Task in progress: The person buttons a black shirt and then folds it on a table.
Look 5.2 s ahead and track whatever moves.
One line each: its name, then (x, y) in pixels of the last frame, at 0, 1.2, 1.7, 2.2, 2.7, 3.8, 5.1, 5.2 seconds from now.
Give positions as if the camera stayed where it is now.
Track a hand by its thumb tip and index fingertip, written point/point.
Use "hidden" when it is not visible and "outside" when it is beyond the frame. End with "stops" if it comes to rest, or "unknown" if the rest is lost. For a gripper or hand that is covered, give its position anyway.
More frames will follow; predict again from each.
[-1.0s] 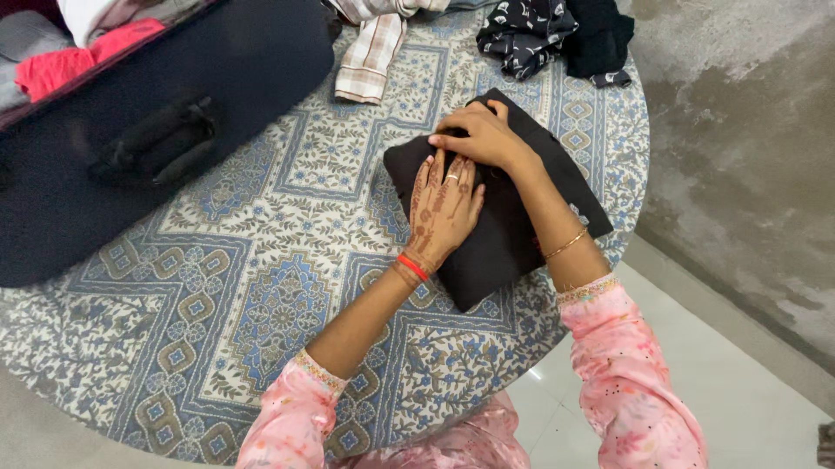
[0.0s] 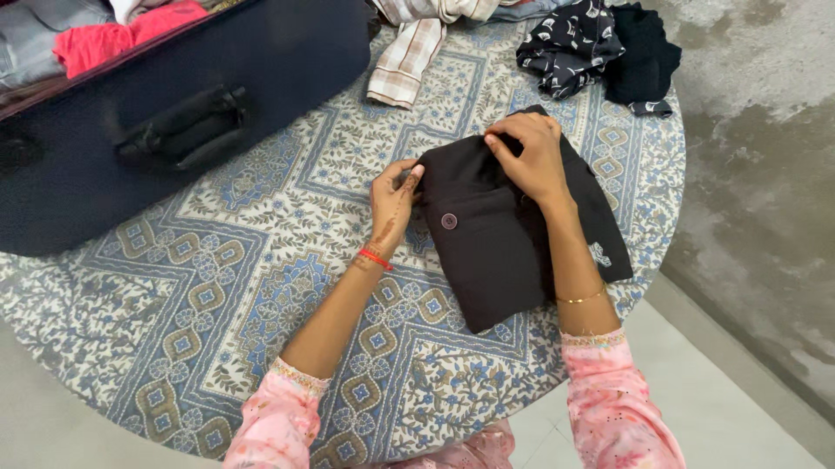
left hand: (421, 169)/(422, 166) (418, 154)/(419, 175) (411, 152)/(413, 174) (411, 154)/(415, 163) (408, 155)/(411, 158) (405, 161)/(397, 148) (514, 238)/(513, 187) (514, 237)/(514, 187)
right hand: (484, 139)/(488, 134) (427, 221)/(428, 214) (425, 226)/(423, 217) (424, 226)/(422, 217) (425, 225)/(421, 217) (424, 226)/(421, 218) (539, 110)/(554, 94) (549, 97)/(555, 77)

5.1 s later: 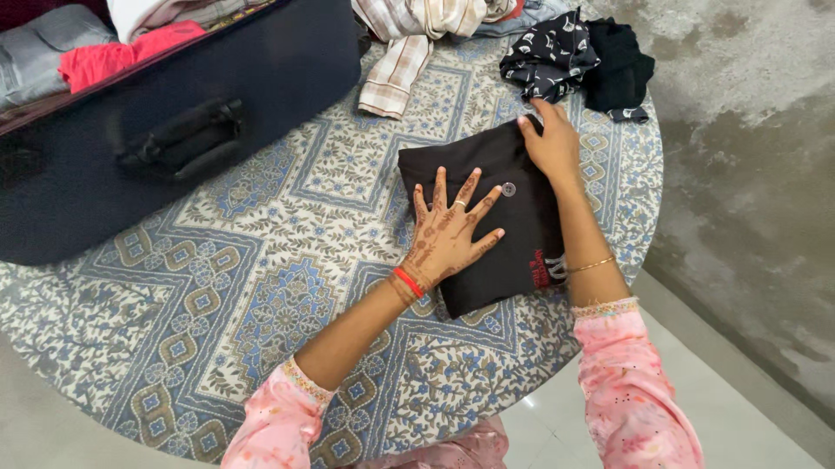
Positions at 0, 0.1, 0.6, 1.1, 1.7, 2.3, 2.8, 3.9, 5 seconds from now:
black buttoned shirt with moose logo: (496, 212) (496, 214) (506, 214) (517, 215) (495, 229) (356, 239) (319, 279) (223, 269) outside
left hand: (501, 236)/(499, 188) (502, 235)/(500, 188) (514, 188)/(493, 144) (508, 172)/(472, 140) (487, 162)/(475, 160) (284, 210)/(300, 215) (241, 306)/(206, 259) (113, 319)/(104, 242) outside
right hand: (522, 117)/(536, 103) (531, 105)/(536, 86) (569, 258)/(612, 233) (552, 289)/(570, 267) (564, 271)/(557, 263) (439, 222)/(431, 215) (380, 259)/(409, 201) (305, 243)/(279, 176) (64, 65)/(23, 20)

